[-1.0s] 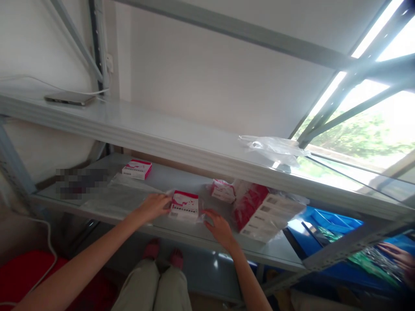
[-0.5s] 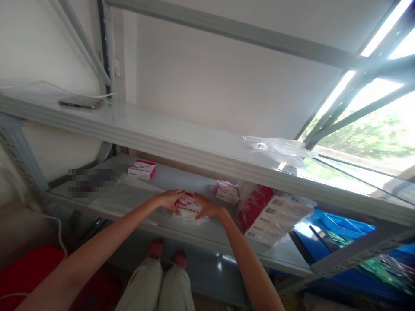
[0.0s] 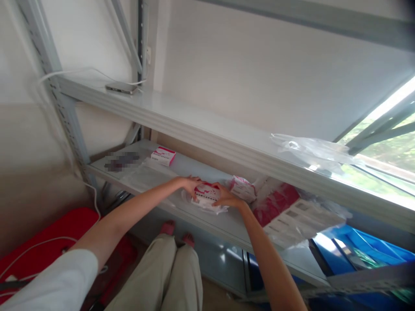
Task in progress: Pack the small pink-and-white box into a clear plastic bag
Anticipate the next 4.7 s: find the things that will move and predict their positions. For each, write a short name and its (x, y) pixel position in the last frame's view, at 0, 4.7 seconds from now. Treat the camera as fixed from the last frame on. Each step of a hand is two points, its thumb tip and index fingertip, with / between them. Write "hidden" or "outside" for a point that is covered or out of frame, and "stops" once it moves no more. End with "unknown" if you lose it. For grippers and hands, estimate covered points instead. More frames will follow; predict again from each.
small pink-and-white box: (207, 194) (165, 153)
clear plastic bag: (207, 203) (198, 204)
left hand: (195, 202)/(206, 183) (173, 184)/(177, 184)

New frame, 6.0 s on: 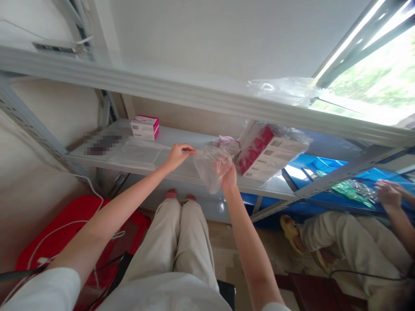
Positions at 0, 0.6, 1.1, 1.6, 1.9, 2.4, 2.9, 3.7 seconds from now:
clear plastic bag: (211, 164) (208, 153) (204, 158) (196, 158) (196, 158) (197, 161) (199, 163) (214, 166)
left hand: (196, 151)/(195, 152) (182, 132)/(180, 134) (180, 130)/(181, 133) (180, 146)/(176, 143) (189, 165)/(188, 160) (183, 160)/(183, 162) (180, 168)/(182, 165) (193, 177)/(195, 177)
right hand: (229, 157)/(227, 158) (258, 154)/(258, 156) (248, 150)/(249, 151) (222, 163)/(224, 160) (193, 165)/(201, 154) (212, 164)/(212, 159) (230, 170)/(228, 170) (245, 176)/(244, 175)

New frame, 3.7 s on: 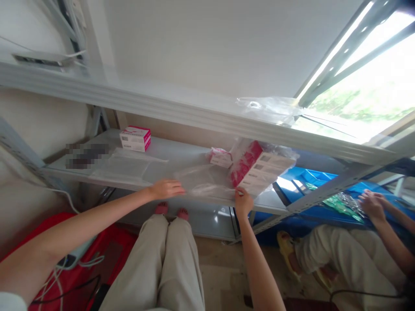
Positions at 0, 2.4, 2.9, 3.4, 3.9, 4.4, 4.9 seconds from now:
clear plastic bag: (204, 181) (184, 177) (182, 185) (183, 189) (192, 188) (193, 185) (177, 177)
left hand: (181, 194)/(184, 193) (170, 162)/(172, 155) (174, 164)/(174, 159) (181, 166)/(182, 158) (170, 189)/(167, 188) (177, 196)/(176, 192) (156, 191)/(155, 188)
right hand: (236, 190)/(235, 189) (215, 168)/(216, 167) unknown

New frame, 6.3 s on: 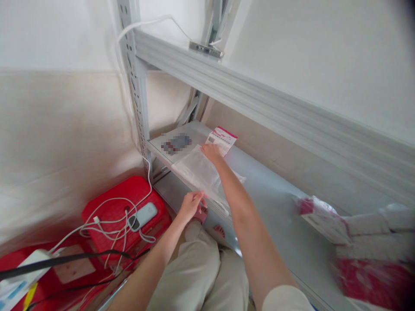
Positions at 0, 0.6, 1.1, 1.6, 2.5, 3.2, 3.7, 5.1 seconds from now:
left hand: (204, 191)/(209, 200) (231, 205)/(232, 208) (232, 213)/(230, 206) (227, 211)/(228, 216) (225, 214)/(226, 217) (230, 209)/(231, 217) (238, 204)/(240, 211) (183, 176)/(187, 183)
right hand: (201, 149)/(203, 148) (204, 151)/(205, 147) (218, 159)/(216, 155) (228, 170)/(228, 163) (238, 173)/(235, 174) (240, 176)/(238, 173) (241, 171)/(239, 171) (235, 174)/(234, 171)

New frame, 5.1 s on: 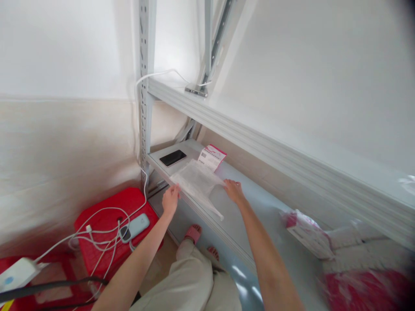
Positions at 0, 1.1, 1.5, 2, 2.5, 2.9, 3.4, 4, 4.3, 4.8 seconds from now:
left hand: (177, 184)/(180, 191) (194, 169)/(190, 158) (190, 172)/(185, 164) (190, 176)/(191, 165) (191, 177)/(191, 168) (198, 178)/(196, 163) (216, 213)/(222, 214) (215, 220)/(220, 218) (218, 220)/(227, 197) (180, 160)/(174, 149)
right hand: (225, 186)/(224, 183) (193, 174)/(193, 166) (192, 175)/(194, 166) (193, 168)/(188, 164) (196, 169)/(193, 163) (221, 181)/(224, 171) (226, 188)/(224, 184) (227, 189)/(225, 186) (229, 195)/(234, 185) (240, 199)/(245, 194)

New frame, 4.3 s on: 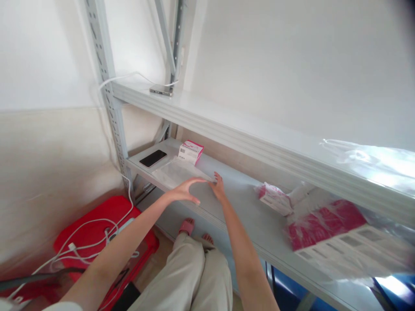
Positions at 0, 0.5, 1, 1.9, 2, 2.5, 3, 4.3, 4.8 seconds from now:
small pink-and-white box in clear plastic wrap: (276, 199) (276, 199) (276, 199) (276, 199) (276, 199) (276, 199) (276, 199) hidden (263, 199)
left hand: (198, 203)/(205, 182) (160, 160)/(152, 150) unknown
right hand: (209, 182)/(213, 173) (218, 183)/(223, 178) (220, 183)/(222, 179) (223, 182)/(221, 179) (223, 182)/(221, 180) (223, 182)/(220, 180) (225, 185)/(222, 182) unknown

